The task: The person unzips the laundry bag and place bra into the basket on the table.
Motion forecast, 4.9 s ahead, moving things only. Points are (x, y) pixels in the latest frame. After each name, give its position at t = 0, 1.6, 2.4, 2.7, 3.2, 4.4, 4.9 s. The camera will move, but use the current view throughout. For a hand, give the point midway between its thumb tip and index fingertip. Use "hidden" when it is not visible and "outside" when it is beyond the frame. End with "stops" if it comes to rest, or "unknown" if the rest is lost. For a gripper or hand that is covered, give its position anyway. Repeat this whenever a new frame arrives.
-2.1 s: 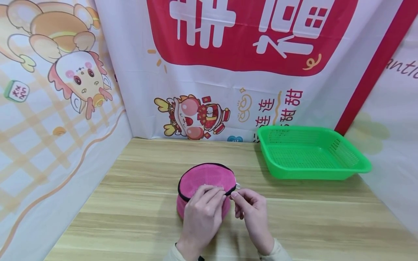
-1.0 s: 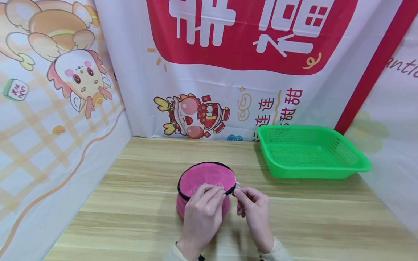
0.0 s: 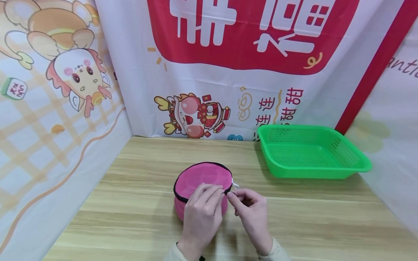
left hand: (220, 191) (221, 191) (220, 191) (221, 191) (221, 192) (191, 186) (186, 187)
right hand: (226, 194) (228, 194) (232, 191) (232, 191) (233, 191) (238, 193) (237, 174)

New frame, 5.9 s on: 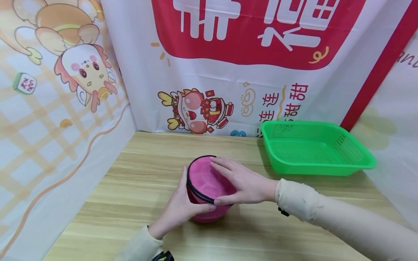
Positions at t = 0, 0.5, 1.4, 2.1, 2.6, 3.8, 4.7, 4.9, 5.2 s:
left hand: (196, 181) (196, 181) (199, 181) (199, 181) (199, 180) (204, 181) (207, 183) stops
right hand: (209, 180) (204, 181) (203, 181) (202, 182) (200, 188) (210, 180) (224, 170) (230, 168) (243, 165)

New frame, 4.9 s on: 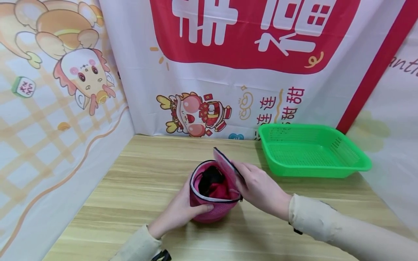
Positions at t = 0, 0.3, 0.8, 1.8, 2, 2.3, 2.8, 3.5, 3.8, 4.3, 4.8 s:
left hand: (205, 186) (204, 186) (206, 188) (204, 189) (204, 189) (203, 188) (190, 176) (193, 178) stops
right hand: (229, 170) (241, 167) (259, 179) (268, 199) (270, 199) (275, 196) (260, 183) (230, 175) (229, 169) (220, 171) (210, 173)

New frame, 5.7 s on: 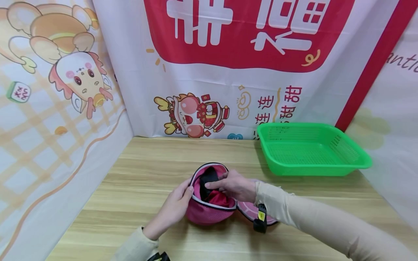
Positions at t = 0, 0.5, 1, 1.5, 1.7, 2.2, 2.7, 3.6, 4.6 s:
right hand: (206, 184) (205, 186) (207, 183) (211, 179) (211, 178) (202, 185) (201, 187) (200, 185) (212, 175)

